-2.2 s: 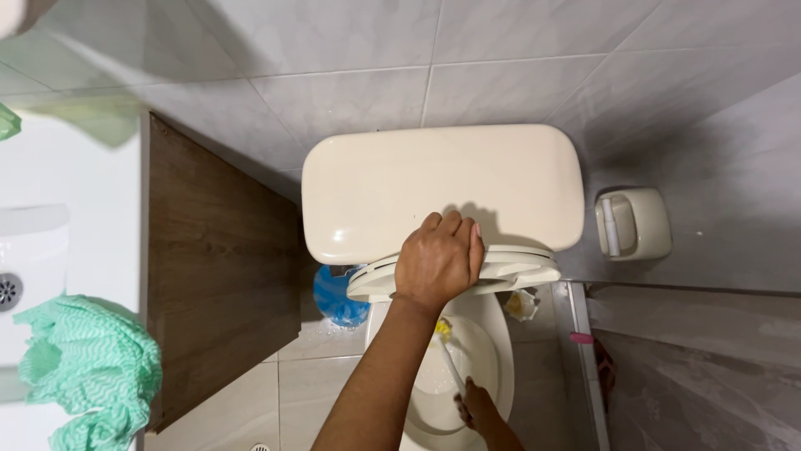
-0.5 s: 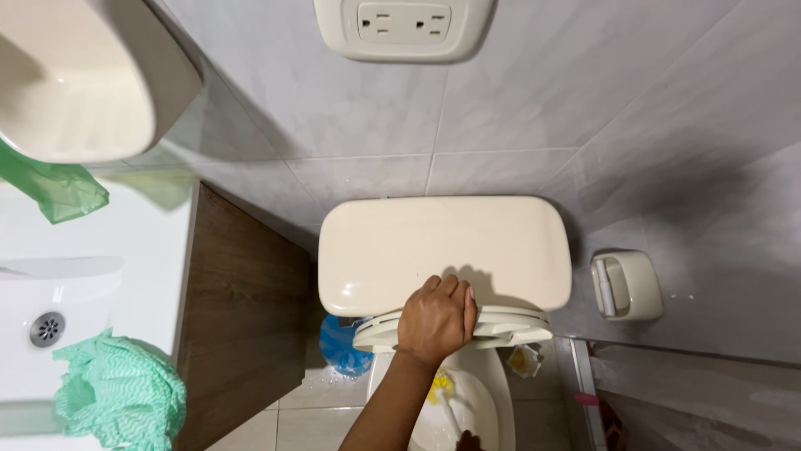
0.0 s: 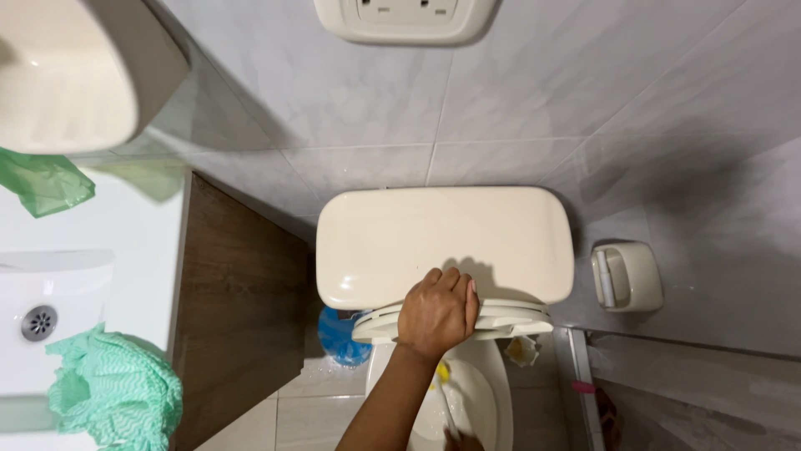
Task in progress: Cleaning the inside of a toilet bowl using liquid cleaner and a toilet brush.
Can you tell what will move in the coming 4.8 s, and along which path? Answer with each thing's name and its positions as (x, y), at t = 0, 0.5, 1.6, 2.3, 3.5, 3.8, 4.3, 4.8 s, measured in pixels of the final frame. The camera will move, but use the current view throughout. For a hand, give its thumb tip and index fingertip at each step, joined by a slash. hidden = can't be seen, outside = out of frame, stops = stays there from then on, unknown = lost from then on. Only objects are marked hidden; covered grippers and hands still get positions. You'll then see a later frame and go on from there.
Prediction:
yellow and white toilet brush: hidden (451, 387) (449, 384) (476, 429) outside outside outside outside
left hand: (471, 284)/(462, 292) (471, 282)/(462, 289) (468, 307)/(462, 298) (400, 322)/(375, 305) (365, 337)/(366, 326) (368, 322)/(368, 347) (365, 325)/(375, 347) (364, 326)/(376, 347)

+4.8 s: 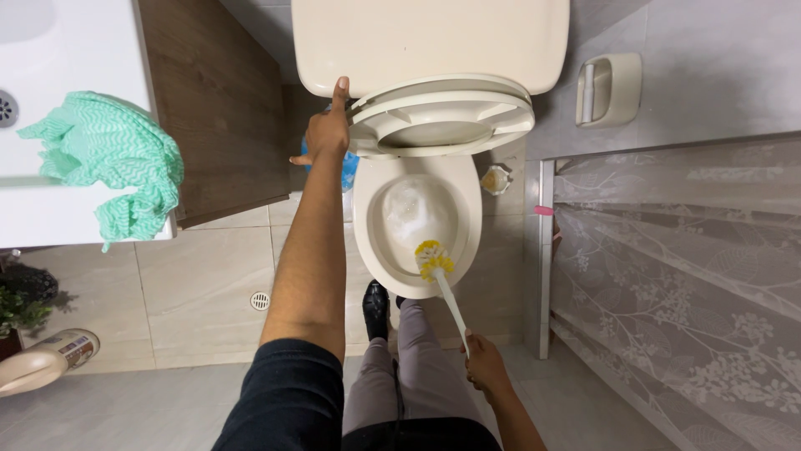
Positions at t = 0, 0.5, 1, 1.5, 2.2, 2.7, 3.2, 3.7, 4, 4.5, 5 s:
yellow and white toilet brush: (446, 292) (445, 282) (446, 275) (451, 279) (451, 280) (454, 280) (458, 279) (460, 279) (461, 277) (469, 272) (483, 265)
left hand: (342, 75)/(355, 121) (342, 75)/(355, 121) (342, 75)/(354, 121) (343, 75)/(355, 121) (342, 76)/(355, 122) (343, 75)/(353, 121) (339, 75)/(350, 123) (337, 76)/(349, 123) (337, 74)/(348, 122) (340, 72)/(349, 117) (339, 76)/(315, 102)
right hand: (472, 331)/(463, 354) (469, 321)/(462, 345) (470, 317)/(461, 337) (471, 318)/(464, 339) (471, 321)/(464, 340) (473, 321)/(466, 338) (472, 322)/(475, 329) (474, 322)/(477, 327) (476, 320)/(478, 325) (483, 318)/(481, 323) (497, 312)/(491, 314)

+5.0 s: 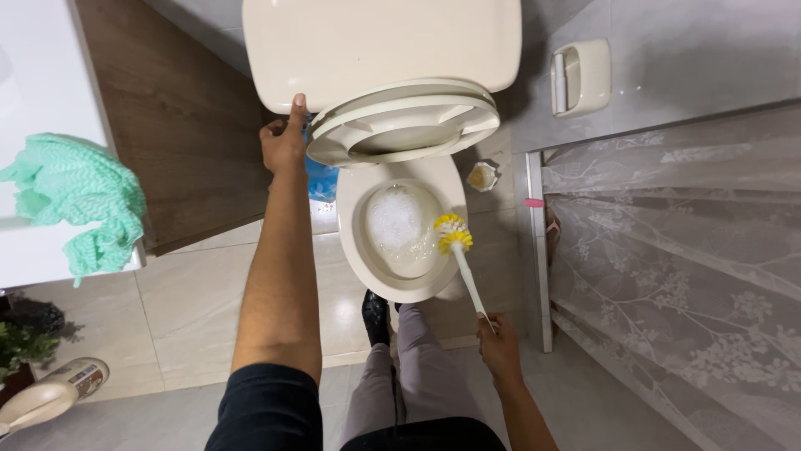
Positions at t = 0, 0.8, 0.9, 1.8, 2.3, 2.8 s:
yellow and white toilet brush: (466, 269) (535, 187) (533, 177) (509, 166) (508, 163) (504, 150)
left hand: (300, 97)/(283, 124) (452, 233)/(453, 230) (473, 237)/(472, 234) (467, 260)/(471, 256) (482, 242)/(484, 238) (528, 154)/(511, 153)
right hand: (483, 316)/(478, 318) (545, 216)/(545, 217) (544, 203)/(545, 203) (519, 178)/(520, 179) (519, 168)/(519, 172) (514, 152)/(516, 155)

